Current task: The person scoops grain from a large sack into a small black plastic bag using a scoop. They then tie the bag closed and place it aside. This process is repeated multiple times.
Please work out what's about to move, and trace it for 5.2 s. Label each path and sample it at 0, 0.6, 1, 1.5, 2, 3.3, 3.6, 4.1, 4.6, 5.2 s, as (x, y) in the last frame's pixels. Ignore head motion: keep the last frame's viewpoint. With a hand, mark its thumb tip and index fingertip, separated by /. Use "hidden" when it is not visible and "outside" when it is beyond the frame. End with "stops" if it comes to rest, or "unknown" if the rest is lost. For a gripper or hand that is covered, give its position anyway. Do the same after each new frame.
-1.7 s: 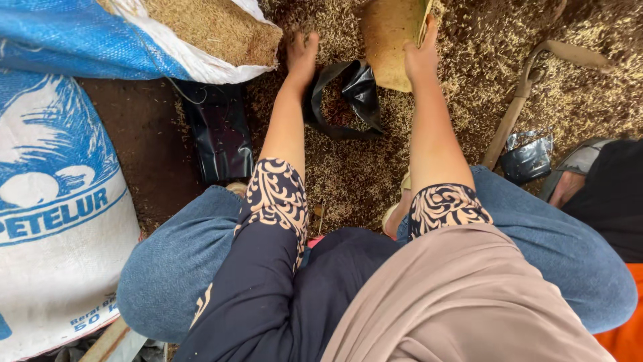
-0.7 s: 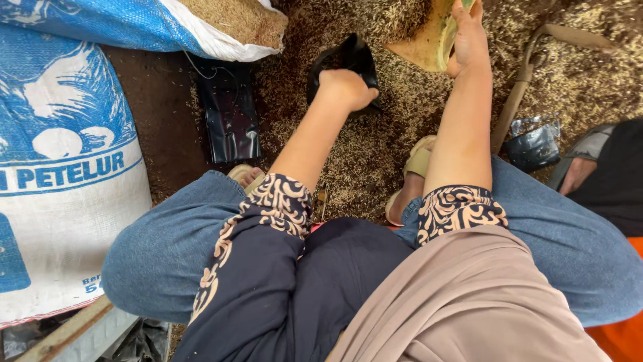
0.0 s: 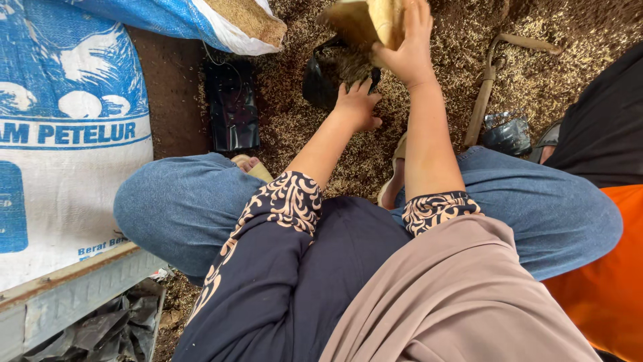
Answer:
yellow plastic scoop: (370, 22) (406, 52) (396, 54) stops
small black plastic bag: (337, 75) (351, 64) (336, 65) (419, 49) (560, 95) hidden hidden hidden hidden (553, 107)
small black plastic bag: hidden hidden hidden hidden hidden (247, 93) (247, 93) (244, 84) (236, 87) (302, 106)
left hand: (379, 124)/(378, 96) (329, 61)/(312, 59) (301, 57)/(297, 66) (327, 27)/(329, 41) (284, 107)/(281, 108) (262, 122)/(261, 124) (262, 121)/(262, 121) (238, 106)/(241, 108) (214, 74)/(217, 77) (254, 85)/(257, 75)
right hand: (382, 46)/outside (402, 51)/(401, 70) (366, 64)/(370, 73) (487, 13)/(479, 19) (561, 83)/(545, 86) (272, 117)/(270, 116) (268, 111)/(275, 110) (274, 113)/(262, 101) (274, 122)/(266, 108) (357, 58)/(355, 54)

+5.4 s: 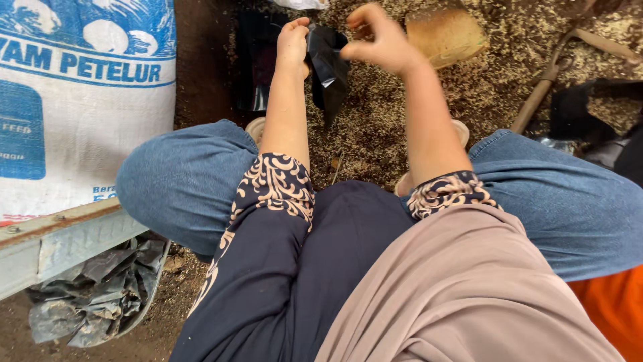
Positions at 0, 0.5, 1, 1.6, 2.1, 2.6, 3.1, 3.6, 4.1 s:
small black plastic bag: (328, 68) (347, 48) (357, 29) (359, 37) (353, 41) (352, 44) (395, 40) (364, 49) (338, 45)
left hand: (304, 29)/(307, 19) (340, 14)/(320, 5) (319, 23)/(319, 20) (335, 27)/(335, 20) (312, 44)/(316, 31) (322, 36)/(313, 19) (371, 60)/(381, 34) (326, 33)/(330, 25) (302, 19)/(298, 12)
right hand: (353, 49)/(357, 21) (357, 28)/(359, 29) (401, 9)/(403, 10) (384, 31)/(392, 32) (394, 35)/(397, 21) (377, 5)/(373, 1) (365, 34)/(361, 37) (396, 16)/(362, 31) (336, 63)/(334, 47)

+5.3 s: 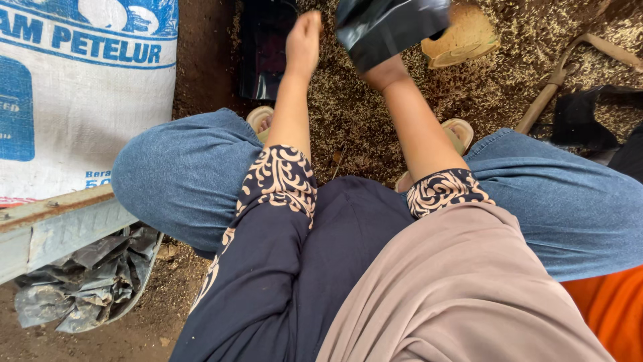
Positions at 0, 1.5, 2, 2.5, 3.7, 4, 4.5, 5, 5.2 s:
yellow plastic scoop: (462, 37) (462, 37) (462, 37) (462, 37) (437, 21) (434, 32) (426, 40) (426, 40) (431, 32)
small black plastic bag: (390, 28) (350, 41) (379, 27) outside outside outside outside outside outside
left hand: (318, 13)/(320, 10) (323, 36)/(326, 5) (345, 15)/(340, 1) (347, 37)/(331, 20) (384, 13)/(368, 12) (416, 25)/(403, 10) (349, 10)/outside outside outside
right hand: (353, 35)/(355, 33) (354, 24)/(339, 18) outside/(425, 8) outside (440, 30)/outside (439, 33)/(455, 14) (447, 35)/(455, 32) (452, 32)/(453, 34) (456, 26)/(460, 37)

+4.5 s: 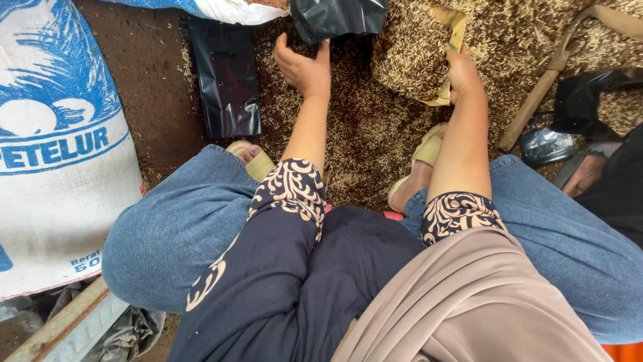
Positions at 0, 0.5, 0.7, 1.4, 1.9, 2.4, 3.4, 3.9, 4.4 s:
yellow plastic scoop: (422, 55) (420, 62) (425, 52) (417, 72) (349, 93) (453, 70) stops
small black plastic bag: (339, 18) (367, 10) (365, 9) (359, 54) (321, 79) (330, 80) (358, 58) (358, 64) (349, 63)
left hand: (325, 41)/(287, 36) (343, 16)/outside (370, 25)/outside (356, 75)/(351, 55) (298, 90)/(296, 84) (307, 96)/(300, 98) (304, 65)/(303, 54) (321, 85)/(321, 75) (322, 68)/(317, 68)
right hand: (447, 48)/(457, 37) (451, 52)/(454, 46) (455, 45)/(462, 49) (407, 48)/(469, 28) (338, 86)/(383, 32) (387, 56)/(396, 51) (407, 52)/(404, 47) (346, 46)/(345, 31) (361, 73)/(361, 67)

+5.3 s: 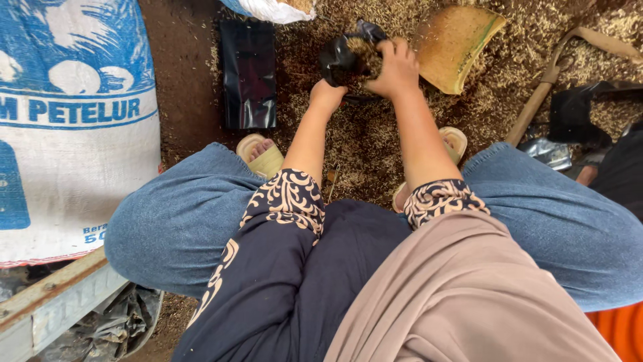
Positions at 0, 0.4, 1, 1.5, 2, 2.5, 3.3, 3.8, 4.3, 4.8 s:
yellow plastic scoop: (458, 47) (458, 47) (458, 47) (458, 47) (458, 47) (458, 47) (433, 4) (437, 3) (439, 18) (439, 18)
small black plastic bag: (354, 60) (344, 43) (302, 46) (302, 46) (302, 46) (302, 46) (302, 46) (302, 46) (323, 43) (345, 39)
left hand: (347, 87)/(340, 88) (297, 32)/(304, 35) (327, 141)/(330, 152) (350, 59)/(351, 54) (368, 149)/(363, 156) (370, 61)/(371, 45) outside (376, 6)/outside (304, 32)/(304, 17) (330, 8)/(315, 15)
right hand: (379, 78)/(385, 51) (388, 28)/(389, 24) (378, 141)/(375, 148) (388, 41)/(385, 40) (406, 100)/(405, 106) (461, 29)/(480, 21) (441, 32)/outside outside (345, 36)/(366, 23) (389, 33)/(399, 28)

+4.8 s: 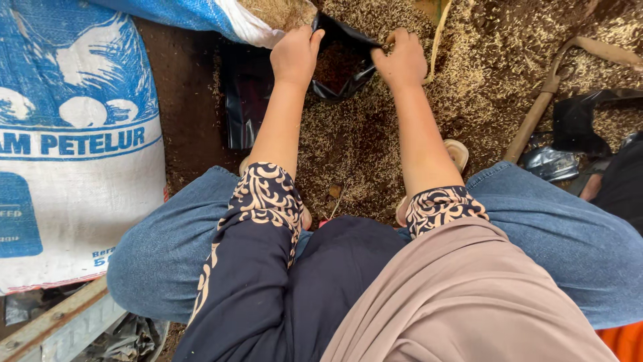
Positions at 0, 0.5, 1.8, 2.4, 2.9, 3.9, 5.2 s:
yellow plastic scoop: (432, 35) (431, 34) (380, 32) (372, 37) (357, 45) (467, 27) (467, 27)
small black plastic bag: (340, 58) (328, 62) (339, 77) (346, 82) (338, 76) (342, 68) (370, 54)
left hand: (321, 31)/(308, 38) (347, 88)/(350, 75) (320, 84)/(290, 65) (312, 69)/(301, 63) (299, 34)/(295, 44) (321, 88)/(317, 93) (363, 79)/(363, 77)
right hand: (383, 52)/(392, 46) (428, 50)/(454, 38) (410, 22)/outside (405, 44)/(407, 11) (395, 53)/(388, 24) (388, 55)/(406, 38) (366, 50)/(369, 54)

